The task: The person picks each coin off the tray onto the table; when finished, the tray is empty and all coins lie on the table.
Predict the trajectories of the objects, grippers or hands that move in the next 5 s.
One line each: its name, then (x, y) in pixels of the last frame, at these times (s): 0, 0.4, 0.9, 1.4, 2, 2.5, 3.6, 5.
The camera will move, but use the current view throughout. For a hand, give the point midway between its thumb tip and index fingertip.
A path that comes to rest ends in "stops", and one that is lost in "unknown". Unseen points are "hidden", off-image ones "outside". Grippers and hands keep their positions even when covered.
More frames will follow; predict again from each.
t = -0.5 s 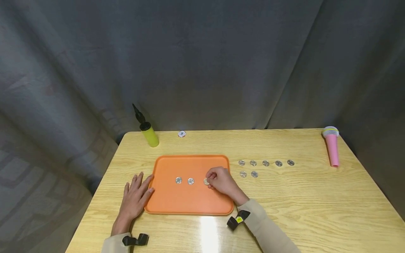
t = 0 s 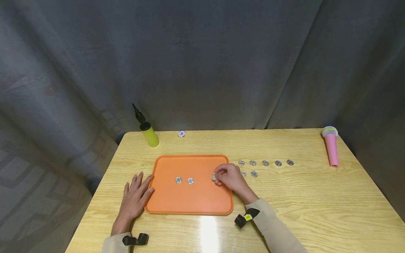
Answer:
silver coin: (214, 177) (223, 175) (233, 173) (245, 172) (258, 171) (268, 172) (269, 174) hidden
right hand: (216, 177) (226, 174) (238, 172) (250, 171) (264, 170) (274, 171) (275, 174) (266, 168)

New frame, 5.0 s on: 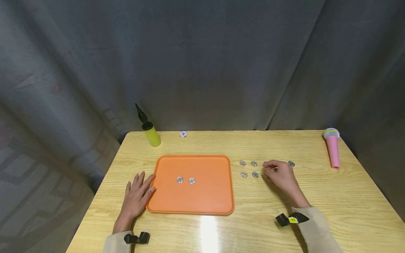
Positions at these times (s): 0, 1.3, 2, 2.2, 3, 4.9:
right hand: (268, 169) (230, 171) (213, 173) (210, 174) (199, 180) (193, 181)

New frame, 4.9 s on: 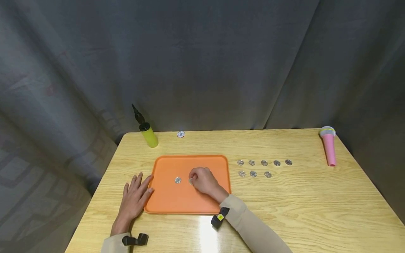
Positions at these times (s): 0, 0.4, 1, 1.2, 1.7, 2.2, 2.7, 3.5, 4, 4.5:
silver coin: (191, 181) (196, 178) (206, 175) (211, 175) (222, 173) (234, 172) (247, 170) (266, 170) (279, 172) (282, 174)
right hand: (192, 181) (197, 177) (207, 174) (211, 174) (225, 172) (238, 171) (253, 169) (272, 168) (285, 170) (289, 173)

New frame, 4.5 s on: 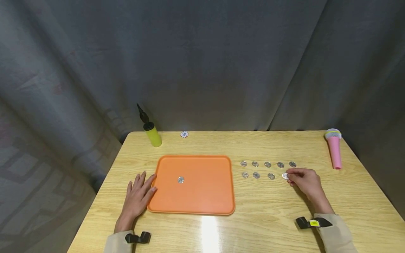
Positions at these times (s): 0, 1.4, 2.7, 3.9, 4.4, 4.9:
right hand: (292, 175) (286, 168) (235, 165) (193, 178) (182, 183) (179, 180)

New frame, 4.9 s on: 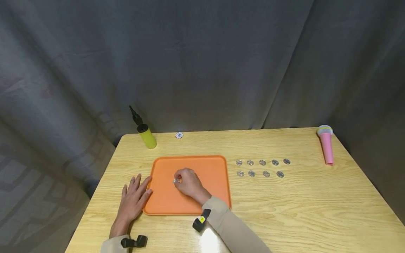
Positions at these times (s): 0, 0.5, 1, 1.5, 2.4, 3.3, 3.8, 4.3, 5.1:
silver coin: (176, 181) (176, 181) (175, 182) (176, 181) (180, 180) (191, 177) (204, 174) (216, 173) (231, 170)
right hand: (175, 182) (173, 183) (174, 183) (175, 183) (179, 180) (191, 176) (205, 174) (219, 172) (235, 169)

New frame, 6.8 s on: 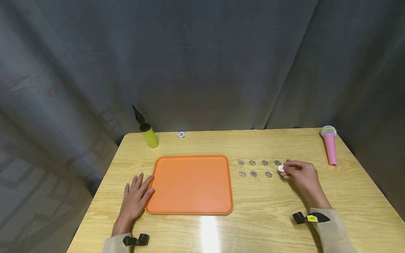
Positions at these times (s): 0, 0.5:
silver coin: (282, 168) (294, 172)
right hand: (289, 167) (302, 170)

